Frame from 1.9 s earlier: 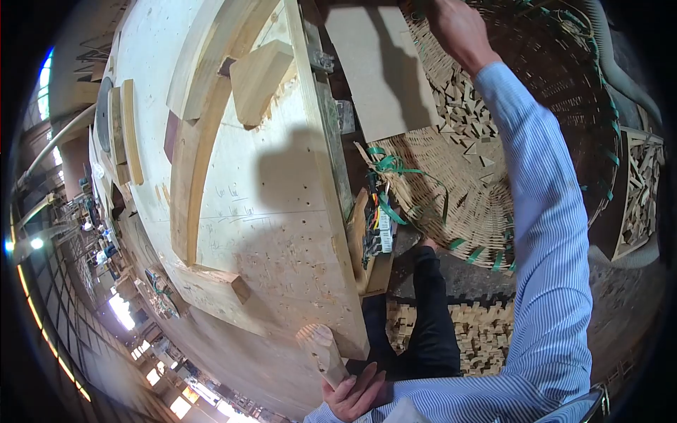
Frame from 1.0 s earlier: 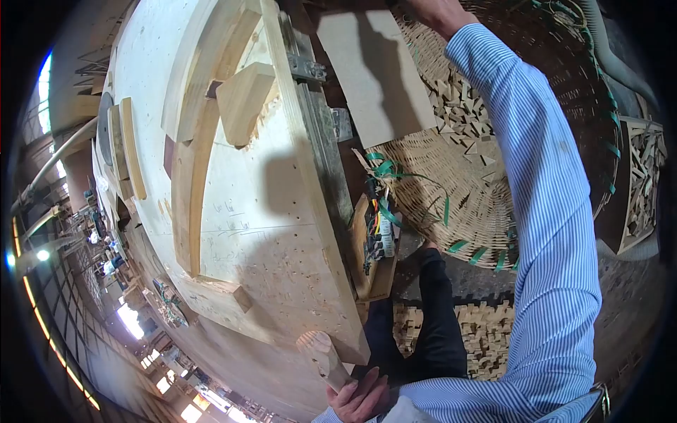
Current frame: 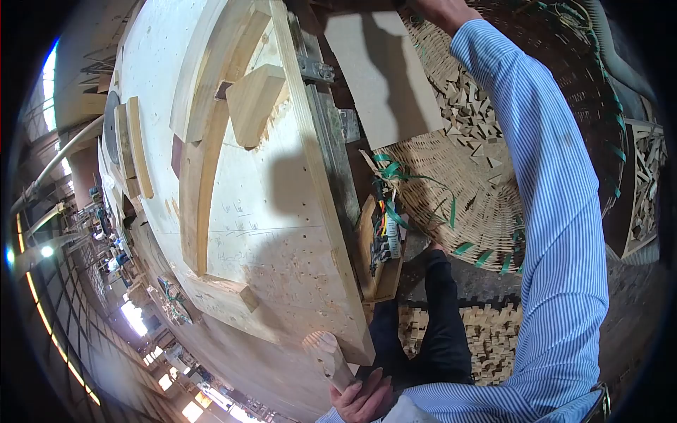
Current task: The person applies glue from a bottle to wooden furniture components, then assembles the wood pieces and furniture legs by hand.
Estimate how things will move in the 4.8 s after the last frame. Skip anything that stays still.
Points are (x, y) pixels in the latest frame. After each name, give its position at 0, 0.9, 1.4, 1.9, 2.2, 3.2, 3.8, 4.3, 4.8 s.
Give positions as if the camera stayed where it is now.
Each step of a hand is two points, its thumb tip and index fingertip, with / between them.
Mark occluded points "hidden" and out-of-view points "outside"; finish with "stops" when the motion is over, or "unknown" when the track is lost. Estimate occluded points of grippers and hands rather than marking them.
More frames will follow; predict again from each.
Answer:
turned wooden furniture leg with drilled holes: (332, 362) (340, 367) (339, 361) (331, 360) (328, 361) (327, 356) (338, 368) (337, 399) outside
pale round wooden stick with block end: hidden hidden (426, 10) (450, 6) (454, 14) (468, 43) (520, 278) (467, 404) (249, 412)
left hand: (382, 390)/(379, 381) (385, 382)/(377, 355) (379, 402)/(378, 381) (374, 394)/(369, 373) (371, 394)/(369, 375) (383, 386)/(385, 381) (391, 394)/(390, 388) (385, 415)/(381, 409) outside
right hand: outside outside (502, 56)/(486, 29) (474, 34)/(462, 2) (441, 8)/outside (529, 114)/(525, 89) (515, 336)/(521, 314) outside/(472, 407) outside

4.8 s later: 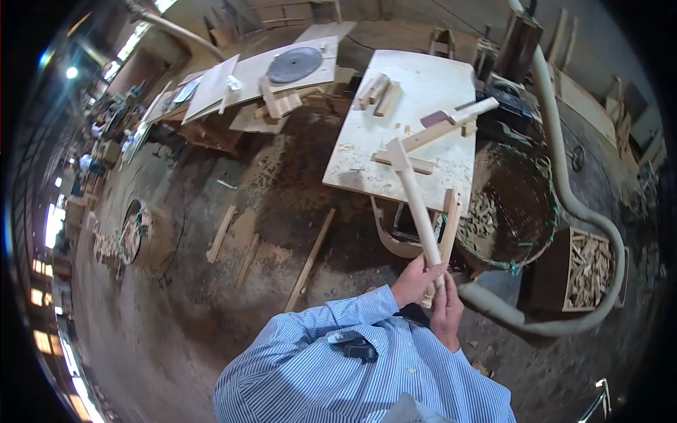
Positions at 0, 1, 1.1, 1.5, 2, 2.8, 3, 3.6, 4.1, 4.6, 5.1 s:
turned wooden furniture leg with drilled holes: (445, 245) (448, 241) (452, 242) (463, 256) (457, 251) (458, 250) (460, 253) (461, 257) (460, 258) (459, 253) (450, 242)
pale round wooden stick with block end: (417, 206) (258, 149) (250, 124) (254, 109) (250, 108) (254, 88) stops
brown rectangular wooden bar: (270, 98) (270, 98) (270, 98) (270, 98) (270, 98) (259, 97) (260, 99) (259, 88) (262, 85) (271, 74) (277, 72)
left hand: (443, 263)/(444, 259) (270, 170)/(266, 171) (259, 142)/(254, 141) (256, 130)/(252, 128) (251, 129)/(248, 135) (260, 128)/(247, 132) (264, 129)/(251, 130) (261, 114)/(254, 118) (268, 105)/(265, 111) (272, 96)/(263, 100) (274, 100)/(263, 97)
right hand: (442, 288)/(445, 272) (434, 264)/(447, 260) (439, 267)/(454, 263) (448, 278)/(462, 275) (443, 271)/(458, 270) (443, 274)/(456, 271) (444, 276)/(458, 274) (446, 279)/(458, 277) (448, 279)/(461, 277) (445, 274)/(456, 273) (433, 264)/(448, 268)

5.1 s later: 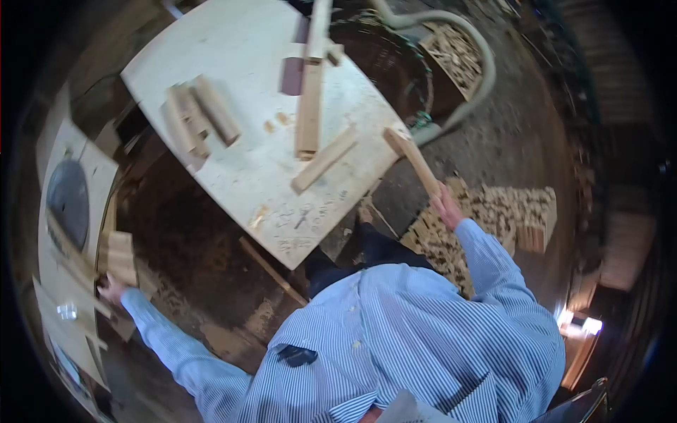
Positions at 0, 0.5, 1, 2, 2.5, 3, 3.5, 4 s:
left hand: (105, 269)/(97, 283) (187, 268)/(168, 273) (330, 228)/(312, 221) (394, 180)/(389, 150) (382, 180)/(379, 148) (379, 184)/(376, 150) (378, 187)/(374, 152) (381, 184)/(380, 148)
right hand: (434, 198)/(437, 186) (434, 196)/(435, 183) (439, 197)/(436, 182) (434, 172)/(424, 176) (363, 160)/(361, 156) (359, 162)/(358, 161) (361, 161)/(357, 159) (364, 159)/(365, 160)

